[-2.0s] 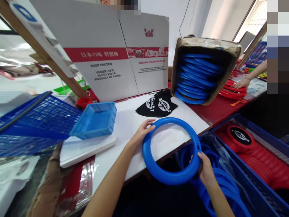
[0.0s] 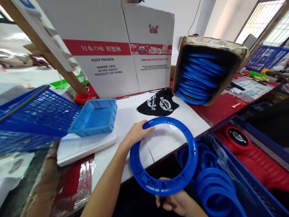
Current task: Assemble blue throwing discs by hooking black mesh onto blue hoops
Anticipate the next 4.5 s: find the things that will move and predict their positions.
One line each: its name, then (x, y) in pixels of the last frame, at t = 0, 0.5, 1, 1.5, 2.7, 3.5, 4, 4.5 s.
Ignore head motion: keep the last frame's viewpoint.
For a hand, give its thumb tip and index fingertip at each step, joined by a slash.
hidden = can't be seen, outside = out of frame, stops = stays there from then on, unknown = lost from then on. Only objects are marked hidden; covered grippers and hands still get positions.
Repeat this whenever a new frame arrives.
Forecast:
blue plastic hoop: (163, 156) (152, 148) (151, 151) (150, 149) (149, 146) stops
black mesh disc with white logo: (164, 104) (164, 104) (160, 104) (165, 100) (144, 146) (144, 145) (142, 138) (145, 133)
pile of black mesh discs: (156, 102) (156, 102) (156, 102) (156, 102) (162, 99) (157, 96) stops
left hand: (156, 127)/(150, 128) (141, 125)/(145, 121) (137, 126)/(138, 126) (148, 122)/(147, 120) (149, 137)/(149, 136) (144, 135)/(151, 132) (149, 123)/(144, 114) (148, 128)/(145, 118)
right hand: (160, 182)/(155, 190) (183, 118)/(182, 120) (163, 104)/(163, 105) (172, 97)/(171, 100) (164, 105)/(163, 105) (150, 109)/(147, 105) (154, 120)/(148, 126) (153, 123)/(153, 124)

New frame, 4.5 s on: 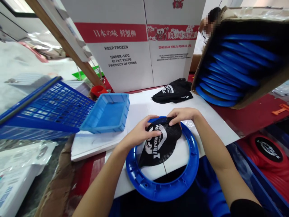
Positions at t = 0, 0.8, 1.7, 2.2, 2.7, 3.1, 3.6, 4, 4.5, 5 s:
black mesh disc with white logo: (159, 141) (160, 157) (160, 159) (163, 146) (166, 149) (164, 149) (164, 147) (164, 145) (165, 146) (164, 148)
left hand: (162, 132)/(159, 118) (164, 135)/(164, 127) (162, 142)/(161, 137) (153, 124)/(154, 122) (162, 164)/(172, 140) (160, 168)/(169, 134) (161, 134)/(161, 130) (165, 145)/(165, 129) (165, 146)/(167, 130) (167, 148)/(166, 132)
right hand: (169, 126)/(168, 127) (163, 134)/(160, 134) (168, 149)/(167, 141) (166, 133)/(168, 129) (174, 129)/(179, 126) (173, 129)/(177, 128) (174, 129)/(175, 129) (173, 125)/(167, 120) (174, 122)/(168, 122) (166, 121)/(162, 123)

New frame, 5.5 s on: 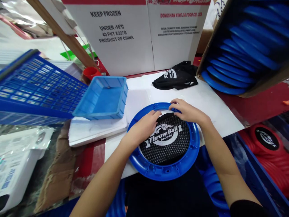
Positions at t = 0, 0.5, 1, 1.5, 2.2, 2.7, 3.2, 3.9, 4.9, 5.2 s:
blue plastic hoop: (163, 141) (163, 141) (170, 143) (167, 147) (166, 145) (165, 145) (166, 145) (170, 155) stops
black mesh disc with white logo: (164, 137) (162, 137) (163, 136) (163, 137) (164, 139) (165, 141) (165, 138) (164, 144) stops
left hand: (155, 121)/(161, 117) (155, 121)/(163, 116) (161, 112)/(159, 115) (159, 115)/(159, 116) (168, 145)/(170, 132) (162, 154)/(173, 133) (168, 136)/(169, 124) (162, 124)/(160, 126) (164, 124)/(161, 124) (163, 119)/(160, 120)
right hand: (175, 113)/(168, 112) (170, 117)/(168, 116) (173, 119)/(173, 120) (177, 124)/(180, 123) (175, 122)/(176, 121) (176, 121)/(174, 121) (175, 120)/(175, 121) (175, 125)/(175, 125) (174, 123)/(174, 124) (173, 124)/(174, 124)

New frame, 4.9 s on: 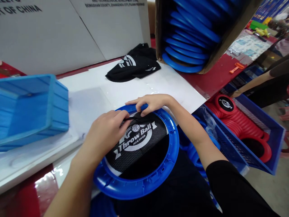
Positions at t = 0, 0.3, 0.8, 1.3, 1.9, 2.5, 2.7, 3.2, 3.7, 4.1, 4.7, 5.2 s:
blue plastic hoop: (137, 151) (137, 151) (140, 150) (140, 150) (141, 150) (142, 149) (142, 150) (142, 150) (140, 143) (139, 143) (146, 129) (142, 129)
black mesh disc with white logo: (136, 140) (136, 140) (136, 139) (136, 139) (137, 139) (137, 139) (137, 139) (137, 139) (137, 132) (138, 134) (138, 124) (136, 125)
left hand: (129, 119)/(127, 121) (126, 115)/(125, 117) (123, 115)/(125, 115) (124, 112)/(126, 113) (124, 113)/(129, 113) (125, 112)/(129, 113) (124, 113)/(130, 112) (121, 115)/(129, 112) (122, 108)/(127, 105) (143, 155)/(149, 140) (142, 137)/(145, 137) (151, 138)/(151, 129)
right hand: (142, 115)/(142, 116) (141, 117)/(143, 116) (140, 117)/(144, 115) (132, 111)/(139, 113) (136, 110)/(137, 110) (134, 110)/(135, 111) (135, 108)/(136, 109) (134, 108)/(135, 108) (133, 103)/(132, 103) (151, 112)/(147, 107) (156, 109)/(152, 103) (158, 129)/(150, 132)

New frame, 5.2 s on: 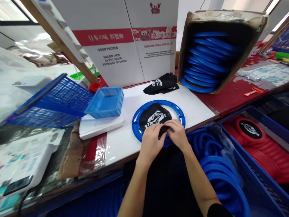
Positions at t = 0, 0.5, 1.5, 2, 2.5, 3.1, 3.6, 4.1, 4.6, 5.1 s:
blue plastic hoop: (158, 123) (161, 124) (161, 124) (161, 124) (161, 124) (160, 123) (160, 123) (160, 124) (163, 132) (165, 132)
black mesh disc with white logo: (155, 119) (158, 123) (158, 123) (158, 123) (158, 123) (157, 123) (157, 122) (157, 122) (160, 129) (162, 128)
left hand: (163, 130)/(164, 125) (164, 139)/(167, 139) (165, 143)/(166, 143) (163, 143)/(164, 143) (164, 143)/(166, 143) (163, 144)/(166, 144) (162, 143)/(165, 143) (160, 138)/(161, 138) (150, 124)/(148, 125) (154, 117)/(156, 116)
right hand: (169, 126)/(163, 126) (172, 136)/(170, 138) (168, 141)/(163, 141) (168, 142)/(162, 141) (169, 139)/(164, 139) (173, 140)/(166, 143) (173, 141)/(165, 143) (172, 142)/(166, 144) (161, 153)/(158, 155) (161, 117)/(159, 113)

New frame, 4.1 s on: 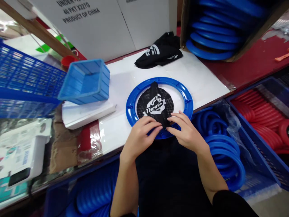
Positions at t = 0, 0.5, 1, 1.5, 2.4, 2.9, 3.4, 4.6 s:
blue plastic hoop: (159, 108) (163, 116) (166, 115) (163, 125) (161, 127) stops
black mesh disc with white logo: (155, 105) (160, 112) (162, 111) (159, 120) (156, 118) stops
left hand: (160, 125)/(161, 124) (147, 107)/(145, 108) (151, 99)/(153, 97) (152, 104)/(148, 100) (145, 96)/(143, 97) (143, 95)/(144, 93) (143, 93)/(145, 92) (141, 95)/(145, 95)
right hand: (175, 128)/(167, 130) (162, 141)/(159, 142) (160, 98)/(157, 93) (156, 99)/(157, 98) (145, 95)/(147, 96) (147, 92)/(147, 94) stops

